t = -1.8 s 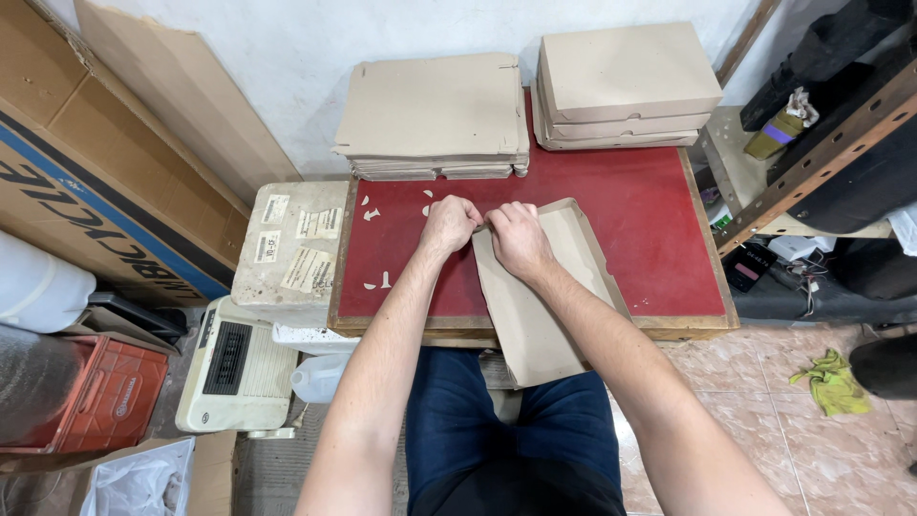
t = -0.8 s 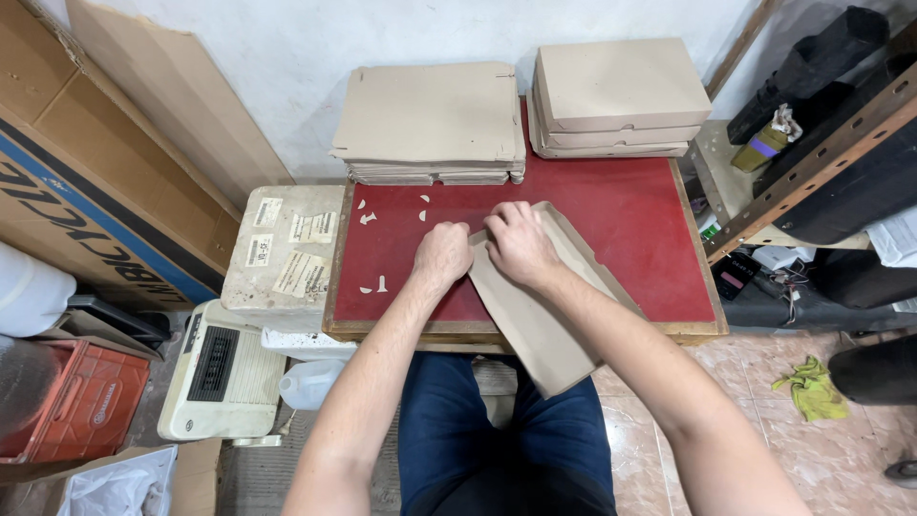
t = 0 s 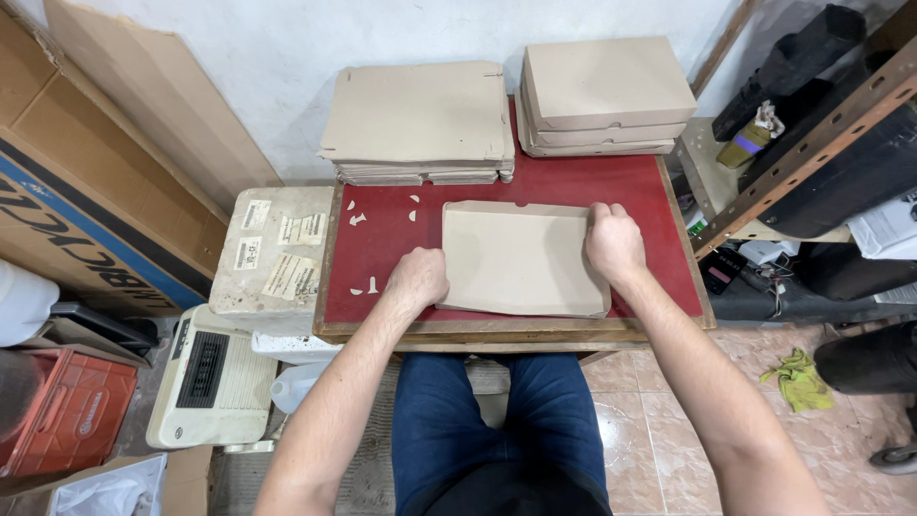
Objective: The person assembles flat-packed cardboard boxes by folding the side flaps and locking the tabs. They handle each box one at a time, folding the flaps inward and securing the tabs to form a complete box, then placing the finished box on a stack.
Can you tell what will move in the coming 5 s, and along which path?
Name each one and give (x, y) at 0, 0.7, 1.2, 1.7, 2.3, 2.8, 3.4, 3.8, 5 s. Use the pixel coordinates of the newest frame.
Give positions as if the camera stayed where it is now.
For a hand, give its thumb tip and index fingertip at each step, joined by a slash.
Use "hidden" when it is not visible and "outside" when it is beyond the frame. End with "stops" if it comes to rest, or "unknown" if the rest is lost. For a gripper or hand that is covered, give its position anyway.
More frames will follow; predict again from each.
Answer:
brown cardboard box tray: (520, 259) (596, 247) (616, 201) stops
left hand: (435, 281)/(433, 275) (486, 251)/(486, 252) (477, 255)/(479, 257) stops
right hand: (597, 231)/(597, 213) (547, 284)/(542, 275) (576, 247)/(584, 237) (503, 189)/(506, 182) (495, 168)/(500, 169) (493, 170)/(500, 170) (495, 169)/(497, 170) (491, 165)/(497, 170) (479, 163)/(477, 161)

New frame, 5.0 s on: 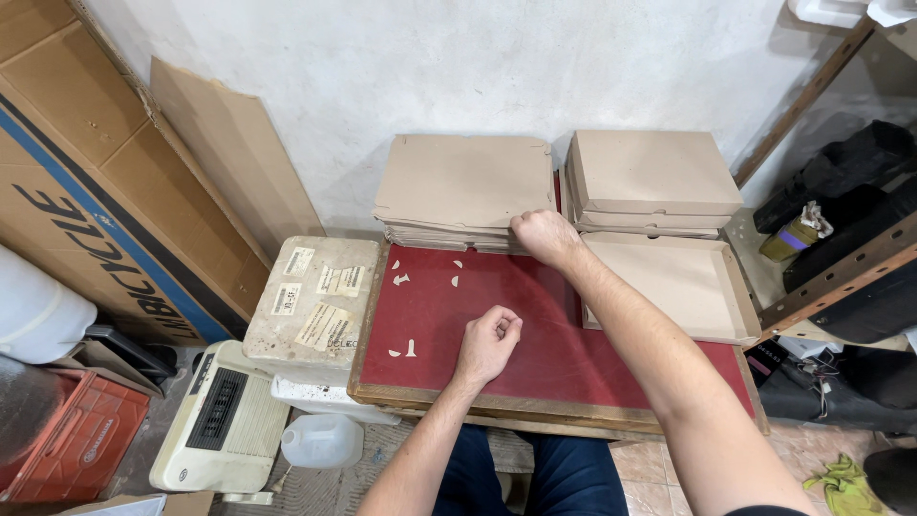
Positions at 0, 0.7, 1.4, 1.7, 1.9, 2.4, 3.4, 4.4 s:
brown cardboard box blank / tray: (466, 179) (476, 224) (425, 198) (465, 239) (490, 293) (496, 363) (495, 373) (497, 381)
left hand: (516, 323)/(517, 326) (428, 271)/(434, 267) (413, 287)/(399, 273) (414, 293)/(405, 276) (421, 308)/(424, 294) (440, 348)/(427, 331) (475, 289)/(478, 285) (443, 306)/(445, 305)
right hand: (524, 230)/(522, 228) (548, 287)/(547, 284) (545, 320)/(543, 314) (600, 263)/(598, 266) (585, 273)/(593, 259) (529, 292)/(524, 262) (500, 298)/(501, 291) (534, 305)/(541, 273)

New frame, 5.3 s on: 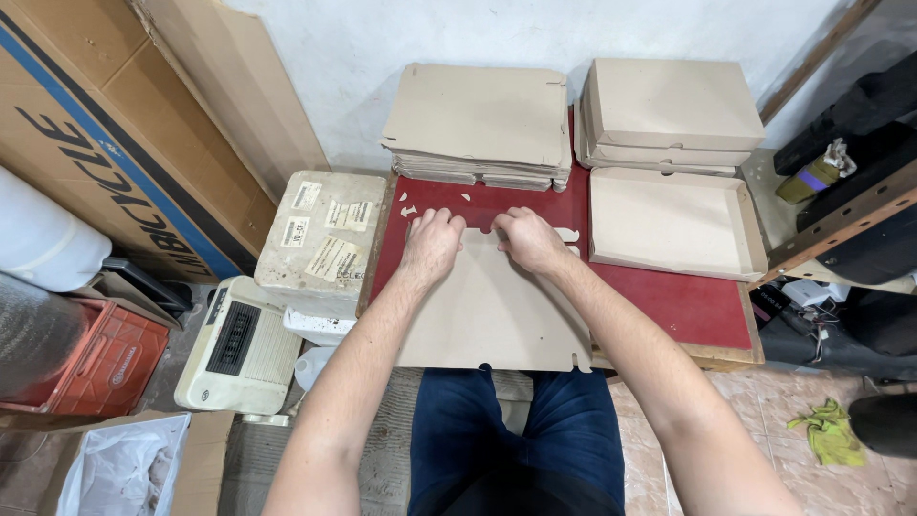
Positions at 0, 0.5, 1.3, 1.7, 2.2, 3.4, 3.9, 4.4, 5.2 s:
brown cardboard box blank / tray: (490, 298) (497, 308) (487, 300) (481, 308) (508, 317) (528, 334) (489, 289) (498, 295) (495, 302)
left hand: (460, 245)/(459, 232) (455, 255)/(460, 246) (447, 254)/(449, 251) (433, 256)/(434, 228) (464, 239)/(472, 233) (487, 246)/(486, 247) (416, 242)/(416, 235) (454, 248)/(469, 230) (463, 257)/(459, 243)
right hand: (500, 247)/(500, 234) (518, 259)/(506, 247) (521, 226)/(537, 190) (519, 239)/(518, 218) (512, 239)/(506, 226) (522, 249)/(509, 247) (524, 253)/(528, 229) (510, 248)/(504, 231) (516, 260)/(508, 244)

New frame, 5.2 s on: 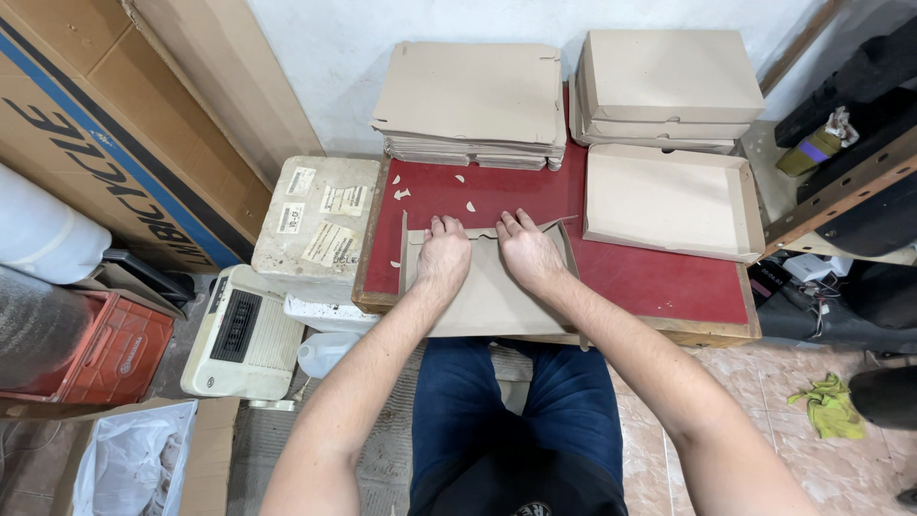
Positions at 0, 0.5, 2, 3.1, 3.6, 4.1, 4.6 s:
brown cardboard box blank / tray: (490, 282) (493, 279) (513, 322) (513, 324) (511, 326) (502, 297) (517, 290)
left hand: (457, 238)/(452, 225) (454, 235)/(454, 224) (460, 233)/(467, 224) (467, 231)/(473, 233) (462, 227)/(474, 221) (425, 233)/(425, 232) (449, 223)/(445, 211)
right hand: (510, 239)/(501, 224) (542, 220)/(541, 223) (487, 229)/(490, 229) (493, 234)/(492, 229) (496, 234)/(490, 229) (514, 218)/(513, 200) (500, 236)/(499, 227)

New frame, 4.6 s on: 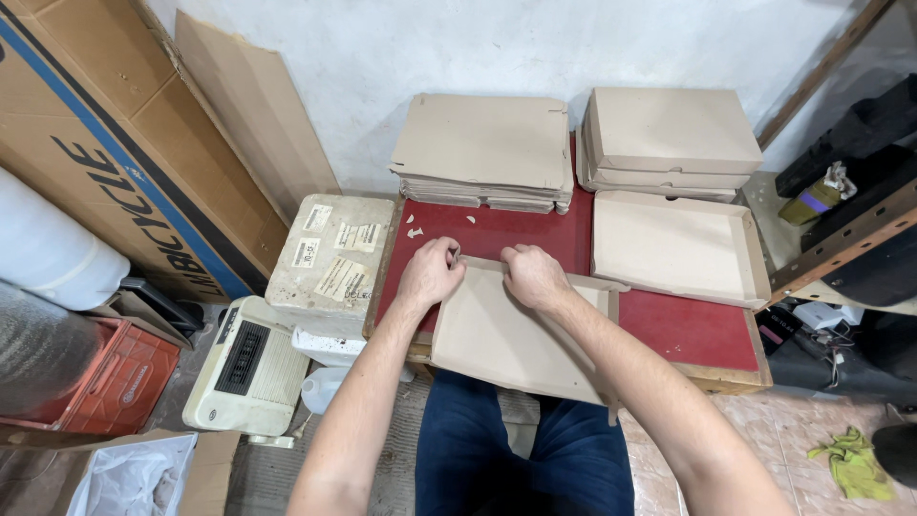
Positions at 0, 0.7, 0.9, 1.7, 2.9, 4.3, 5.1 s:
brown cardboard box blank / tray: (526, 330) (527, 328) (527, 329) (527, 329) (524, 332) (511, 342) (516, 343)
left hand: (461, 263)/(457, 251) (450, 269)/(451, 252) (449, 268)/(451, 248) (447, 266)/(462, 263) (456, 271)/(460, 271) (469, 264)/(470, 247) (461, 256)/(472, 248)
right hand: (510, 276)/(509, 267) (471, 268)/(471, 262) (472, 269)/(472, 266) (477, 268)/(473, 263) (476, 275)/(473, 264) (491, 256)/(493, 249) (490, 261)/(486, 261)

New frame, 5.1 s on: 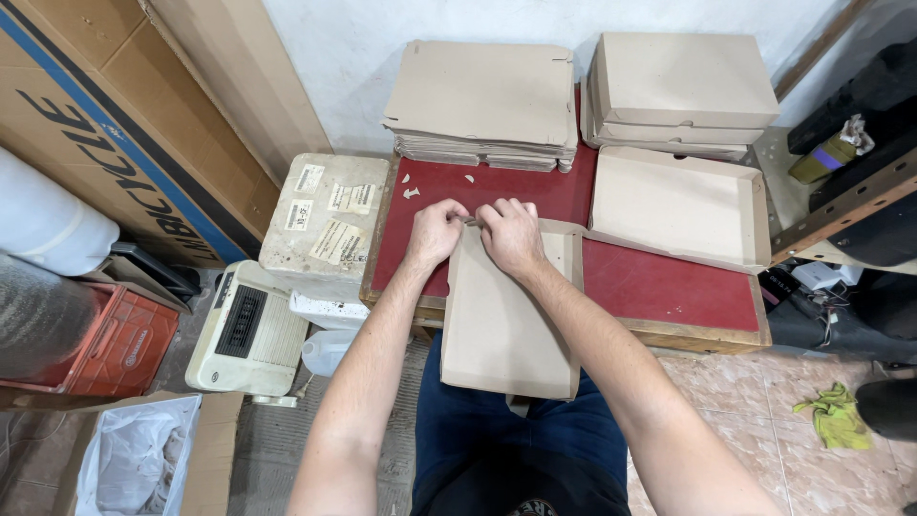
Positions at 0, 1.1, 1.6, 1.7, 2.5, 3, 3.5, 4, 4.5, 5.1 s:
brown cardboard box blank / tray: (513, 308) (495, 307) (498, 297) (495, 294) (536, 294) (536, 293) (537, 293) (535, 293) (504, 291) (517, 255)
left hand: (457, 220)/(468, 212) (448, 225)/(456, 226) (418, 239)/(412, 237) (418, 248)/(410, 250) (449, 240)/(452, 231) (449, 240)/(456, 233) (453, 242)/(461, 241) (454, 242)/(460, 233) (438, 229)/(442, 230) (436, 202)/(444, 198)
right hand: (486, 225)/(483, 225) (494, 230)/(488, 217) (522, 238)/(528, 227) (519, 233)/(517, 226) (474, 238)/(473, 238) (477, 239)/(473, 228) (479, 240)/(472, 229) (479, 240)/(474, 233) (540, 235)/(542, 232) (636, 267)/(629, 259)

